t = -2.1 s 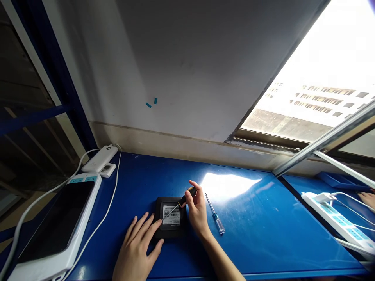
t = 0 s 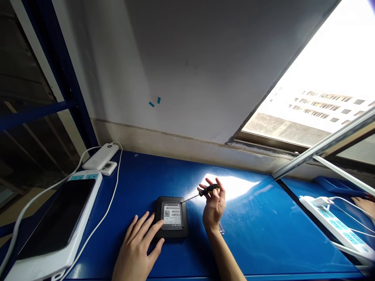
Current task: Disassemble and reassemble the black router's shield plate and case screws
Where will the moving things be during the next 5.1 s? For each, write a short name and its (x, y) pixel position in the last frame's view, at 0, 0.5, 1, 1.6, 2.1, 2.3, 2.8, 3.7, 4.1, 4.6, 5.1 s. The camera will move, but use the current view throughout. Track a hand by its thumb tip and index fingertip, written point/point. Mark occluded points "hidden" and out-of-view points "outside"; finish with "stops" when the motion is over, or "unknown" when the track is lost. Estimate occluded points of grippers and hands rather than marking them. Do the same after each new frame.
black and yellow screwdriver: (203, 192) (203, 192) (201, 191) (197, 201) (197, 201) (195, 203) (196, 203) (196, 202) (196, 201) (192, 198) (184, 201)
right hand: (216, 188)/(215, 178) (210, 186)/(215, 178) (212, 185)/(215, 177) (203, 189)/(204, 180) (203, 191)/(204, 182) (205, 191)/(203, 183) (207, 190)/(203, 182) (203, 189)/(202, 182) (200, 189)/(201, 181) (200, 189)/(202, 182) (188, 196)/(192, 186)

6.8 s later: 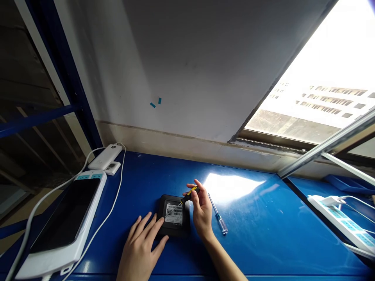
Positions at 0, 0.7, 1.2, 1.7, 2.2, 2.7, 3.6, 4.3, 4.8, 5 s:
black and yellow screwdriver: (185, 200) (184, 199) (197, 200) (197, 205) (197, 209) stops
clear blue-handled screwdriver: (217, 215) (217, 215) (217, 215) (217, 215) (213, 214) (209, 228) (202, 228) (201, 221) stops
right hand: (194, 191)/(194, 181) (193, 190)/(193, 180) (199, 185)/(199, 180) (191, 191)/(192, 187) (217, 220)/(221, 222) (220, 229)/(218, 226) (216, 224)/(215, 223) (214, 219)/(218, 224) (216, 220)/(219, 224) (217, 221)/(219, 224)

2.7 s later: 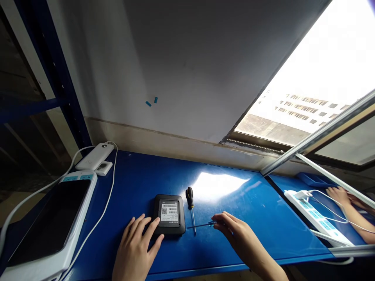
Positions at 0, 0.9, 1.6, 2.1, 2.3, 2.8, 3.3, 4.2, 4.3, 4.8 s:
clear blue-handled screwdriver: (208, 224) (205, 222) (203, 218) (205, 219) (205, 219) (206, 219) (202, 219) (200, 221) (201, 222) (204, 225)
right hand: (214, 224)/(211, 222) (210, 220)/(209, 219) (208, 215)/(212, 219) (210, 216)/(212, 220) (211, 217)/(212, 220) (211, 217)/(212, 220) (204, 216)/(210, 220) (202, 219)/(209, 224) (202, 219)/(210, 224) (210, 224)/(208, 229)

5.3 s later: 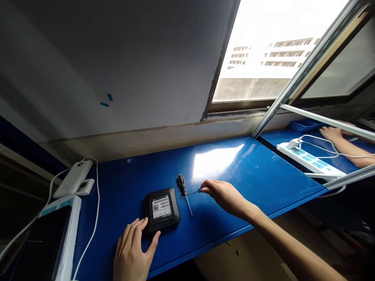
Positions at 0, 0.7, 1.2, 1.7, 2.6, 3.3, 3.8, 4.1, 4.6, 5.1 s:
clear blue-handled screwdriver: (197, 191) (186, 193) (194, 195) (208, 182) stops
left hand: (158, 233)/(148, 220) (157, 233)/(149, 220) (155, 231)/(148, 220) (156, 230)/(149, 221) (152, 228)/(152, 195) (145, 215)/(153, 190) (144, 226)/(153, 191) (149, 232)/(152, 191) (152, 236)/(153, 192) (154, 237)/(154, 192)
right hand: (202, 188)/(202, 190) (190, 188)/(191, 190) (198, 191)/(200, 196) (210, 185)/(212, 186) (168, 185)/(169, 189) (168, 182)/(168, 189) (170, 185)/(168, 189) (169, 185)/(168, 189) (166, 180)/(170, 187) (177, 234)/(165, 187)

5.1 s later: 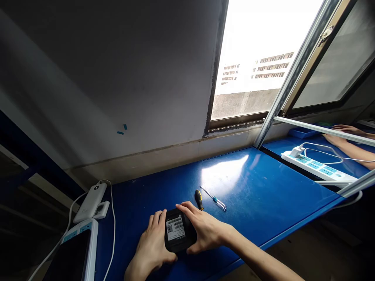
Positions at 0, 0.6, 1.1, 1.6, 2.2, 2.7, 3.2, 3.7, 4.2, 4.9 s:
black and yellow screwdriver: (200, 205) (200, 205) (200, 205) (200, 205) (201, 207) (202, 201) (204, 196) (206, 183) (198, 191) (191, 194)
black router cover with label and shield plate: (176, 229) (188, 217) (188, 198) (172, 202) (172, 201) (174, 198) (177, 216) (191, 230) stops
router case half with green circuit board: hidden (161, 242) (143, 252) (142, 255) (142, 259) stops
left hand: (170, 260)/(166, 212) (154, 271)/(148, 218) outside/(130, 229) outside/(131, 231) (170, 223)/(156, 195) (173, 214)/(167, 185) (174, 235)/(166, 200) (189, 255)/(179, 213) (195, 249)/(177, 214) (195, 249)/(179, 216)
right hand: (193, 257)/(176, 205) (199, 241)/(194, 192) (195, 218)/(185, 178) (168, 212)/(159, 194) (193, 193)/(198, 189) (192, 192)/(192, 189) (192, 188)/(192, 184) (196, 179)/(196, 171) (195, 190)/(194, 179) (194, 192)/(192, 181)

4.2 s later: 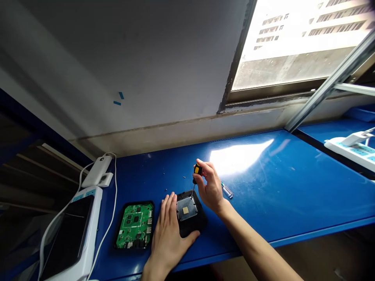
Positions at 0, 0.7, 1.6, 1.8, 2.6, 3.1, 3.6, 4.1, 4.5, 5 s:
black and yellow screwdriver: (195, 179) (190, 180) (199, 198) (207, 212) (198, 227) (194, 219) (194, 217) stops
left hand: (191, 228)/(176, 194) (191, 228)/(178, 195) (193, 226)/(179, 197) (194, 227)/(178, 197) (195, 231)/(182, 199) stops
right hand: (196, 173)/(196, 161) (195, 175)/(194, 163) (188, 181)/(191, 173) (190, 185)/(183, 181) (190, 183)/(191, 177) (193, 179)/(193, 172) (201, 177)/(195, 170) (205, 178)/(196, 172) stops

